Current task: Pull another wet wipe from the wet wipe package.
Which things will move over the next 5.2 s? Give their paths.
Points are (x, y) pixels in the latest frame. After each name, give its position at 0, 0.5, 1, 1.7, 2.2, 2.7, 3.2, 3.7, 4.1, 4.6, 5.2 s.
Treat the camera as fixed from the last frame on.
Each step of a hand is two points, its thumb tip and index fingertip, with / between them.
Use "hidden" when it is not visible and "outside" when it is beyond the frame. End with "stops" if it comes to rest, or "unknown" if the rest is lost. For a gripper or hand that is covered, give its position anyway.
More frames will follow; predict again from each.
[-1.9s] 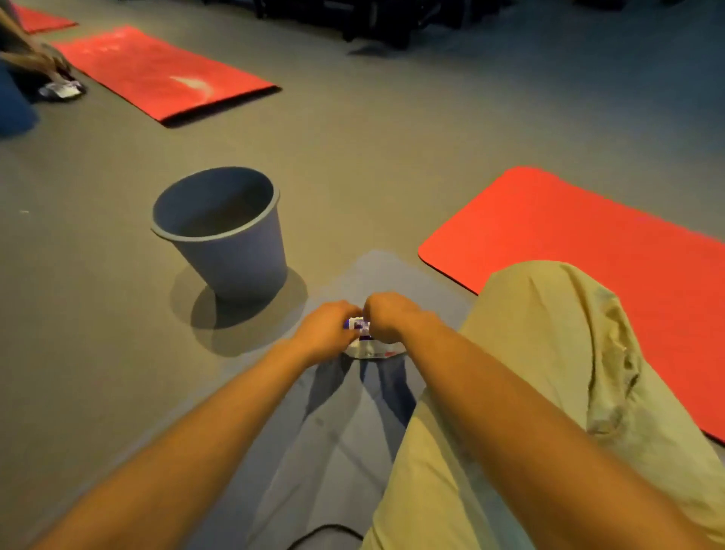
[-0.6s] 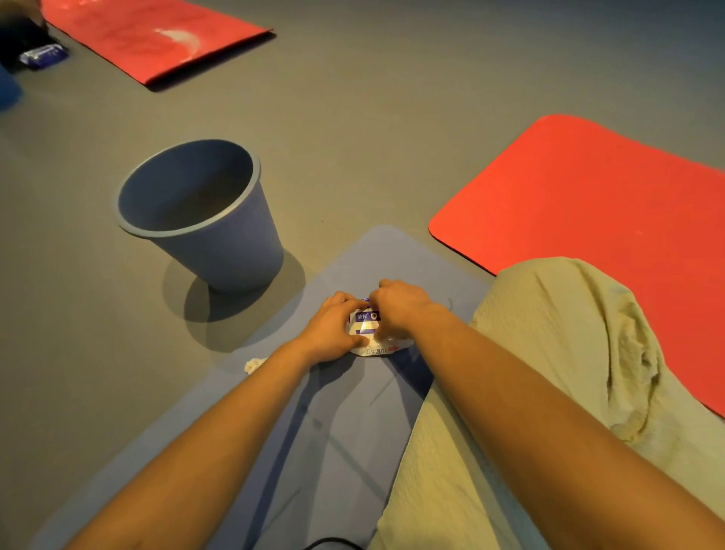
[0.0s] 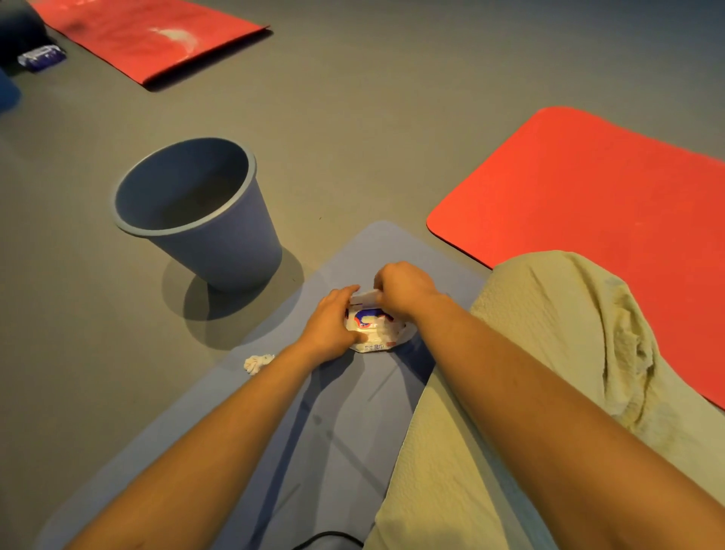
blue and white wet wipe package: (374, 324) (369, 323) (369, 323) (373, 323) (372, 324) (373, 325) (383, 324) (380, 329) (352, 354) (352, 354) hidden
white wet wipe: hidden hidden hidden hidden hidden hidden (383, 268) (361, 282) (361, 234) (693, 28) outside
left hand: (365, 337)/(356, 286) (364, 336)/(356, 293) (364, 337)/(358, 297) (368, 336)/(361, 299) (374, 332)/(364, 302) (375, 332)/(364, 301) (372, 318)/(344, 270) (389, 362)/(378, 319) (350, 267)/(360, 266) (667, 49)/(657, 46) outside
right hand: (383, 303)/(383, 294) (376, 312)/(374, 298) (375, 321)/(368, 302) (371, 318)/(378, 305) (370, 320)/(369, 304) (370, 301)/(369, 299) (396, 256)/(392, 261) (374, 274)/(372, 274) (388, 216)/(385, 221) outside outside

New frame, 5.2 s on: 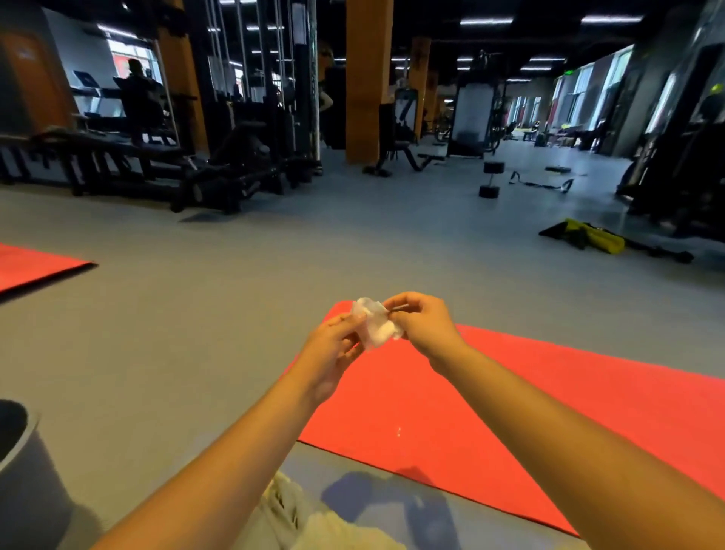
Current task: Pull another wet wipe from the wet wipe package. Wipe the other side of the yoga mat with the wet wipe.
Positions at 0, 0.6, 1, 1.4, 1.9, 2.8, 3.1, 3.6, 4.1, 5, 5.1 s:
white wet wipe: (375, 323) (330, 372) (294, 384) (277, 412) (279, 399) (287, 383) (307, 354) (310, 343) (311, 340) (340, 305) (340, 305)
left hand: (364, 316)/(371, 319) (326, 371)/(329, 363) (277, 396)/(271, 394) (261, 406)/(257, 410) (266, 395)/(267, 401) (283, 390)/(282, 386) (310, 395)/(292, 383) (330, 391)/(306, 377) (338, 393)/(318, 372) (337, 391)/(325, 359) (338, 391)/(325, 359)
right hand: (398, 324)/(384, 314) (335, 363)/(335, 370) (298, 382)/(300, 375) (280, 412)/(282, 413) (282, 399)/(282, 396) (294, 390)/(292, 390) (316, 355)/(314, 357) (318, 346)/(315, 346) (320, 344)/(316, 344) (347, 308)/(346, 309) (349, 310)/(346, 311)

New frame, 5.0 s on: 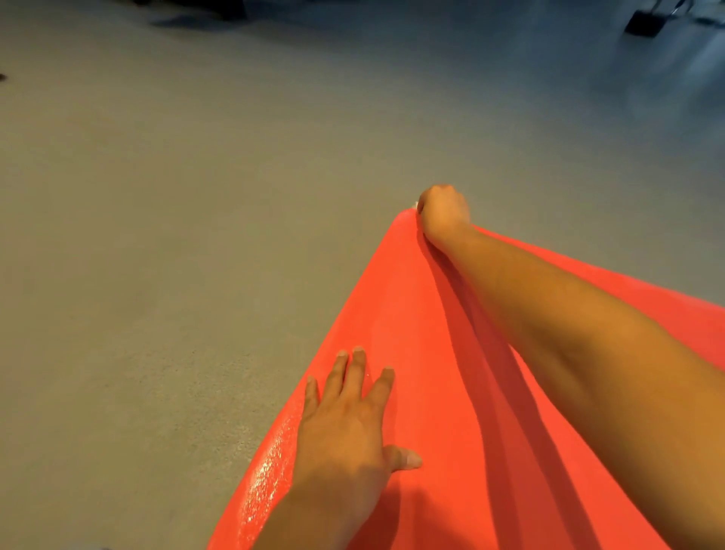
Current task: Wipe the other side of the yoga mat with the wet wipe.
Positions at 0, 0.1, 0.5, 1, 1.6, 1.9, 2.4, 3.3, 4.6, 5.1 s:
white wet wipe: (416, 206) (417, 206) (403, 235) (380, 282) (376, 321) (379, 308) (342, 389) (310, 490) (341, 505) (392, 346)
left hand: (420, 443)/(391, 348) (423, 443)/(391, 348) (423, 443)/(393, 350) (419, 451)/(390, 354) (410, 471)/(388, 365) (375, 511)/(369, 393) (344, 518)/(335, 414) (270, 462)/(308, 410) (329, 430)/(356, 389) (352, 419)/(367, 378)
right hand: (432, 214)/(427, 215) (435, 219)/(427, 219) (420, 244)/(413, 246) (389, 293)/(387, 298) (396, 330)/(383, 325) (396, 313)/(388, 315) (353, 407)/(350, 405) (323, 513)/(323, 507) (355, 526)/(348, 512) (409, 355)/(404, 355)

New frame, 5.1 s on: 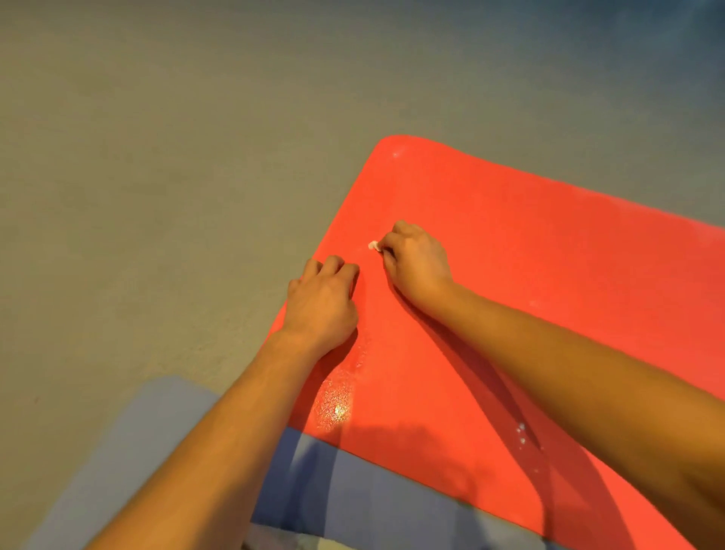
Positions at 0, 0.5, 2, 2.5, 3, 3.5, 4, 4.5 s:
white wet wipe: (374, 245) (384, 226) (406, 161) (406, 165) (414, 158) (428, 154) (422, 171) (404, 213)
left hand: (345, 297)/(355, 270) (361, 299)/(360, 265) (406, 264)/(394, 234) (408, 257)/(396, 229) (409, 255)/(396, 228) (406, 254)/(395, 228) (406, 253)/(393, 228) (387, 251)/(384, 232)
right hand: (387, 251)/(383, 252) (398, 237)/(395, 237) (420, 169)/(418, 171) (421, 173)/(418, 175) (425, 163)/(427, 169) (442, 163)/(434, 162) (430, 174)/(426, 175) (419, 223)/(410, 221)

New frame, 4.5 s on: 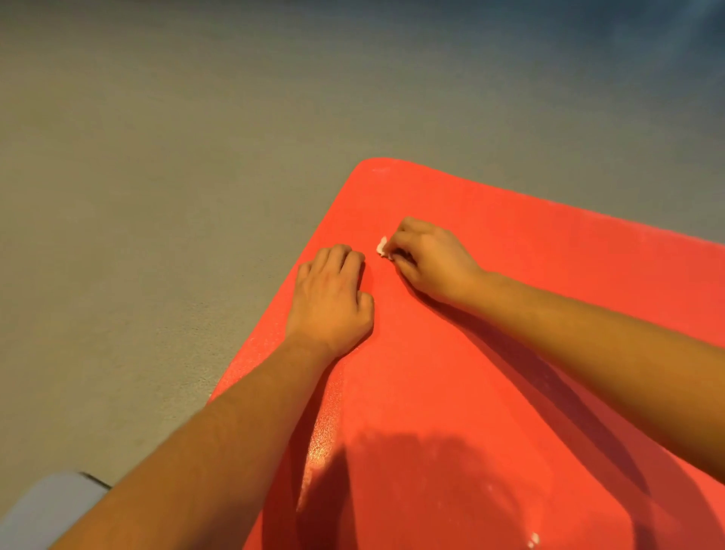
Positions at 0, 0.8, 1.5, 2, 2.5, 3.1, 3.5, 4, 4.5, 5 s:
white wet wipe: (383, 247) (377, 260) (368, 286) (327, 389) (311, 445) outside (317, 460) (358, 380) (365, 360) (374, 331)
left hand: (361, 294)/(359, 270) (348, 295)/(351, 283) (336, 301)/(350, 289) (318, 349)/(334, 329) (302, 385)/(323, 361) (305, 393)/(337, 363) (317, 384)/(344, 358) (336, 366)/(353, 338) (346, 365)/(359, 330) (367, 360)/(368, 320)
right hand: (400, 258)/(391, 256) (391, 262)/(393, 263) (382, 290)/(385, 293) (342, 408)/(340, 402) (329, 463)/(325, 458) outside (343, 470)/(337, 461) (373, 387)/(377, 384) (379, 366)/(384, 365) (389, 347)/(390, 344)

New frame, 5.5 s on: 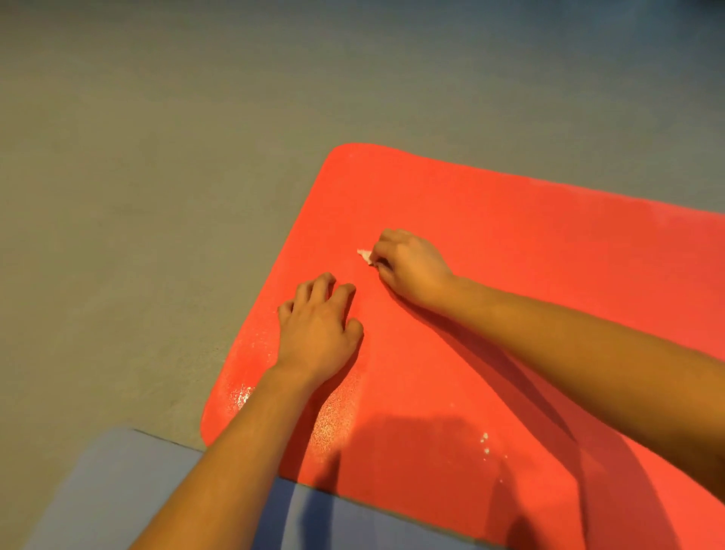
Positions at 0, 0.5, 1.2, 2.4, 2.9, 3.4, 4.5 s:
white wet wipe: (366, 256) (383, 202) (405, 155) (409, 187) (410, 209) (400, 252) (371, 385)
left hand: (352, 321)/(352, 291) (379, 281)/(363, 265) (390, 260)/(384, 230) (372, 254)/(372, 229) (371, 255)/(373, 241) (366, 257)/(366, 247) (351, 333)/(352, 313)
right hand: (383, 266)/(379, 266) (397, 207)/(396, 210) (423, 164)/(414, 165) (425, 195)/(417, 196) (425, 215)/(419, 214) (415, 258)/(410, 257) (391, 401)/(387, 398)

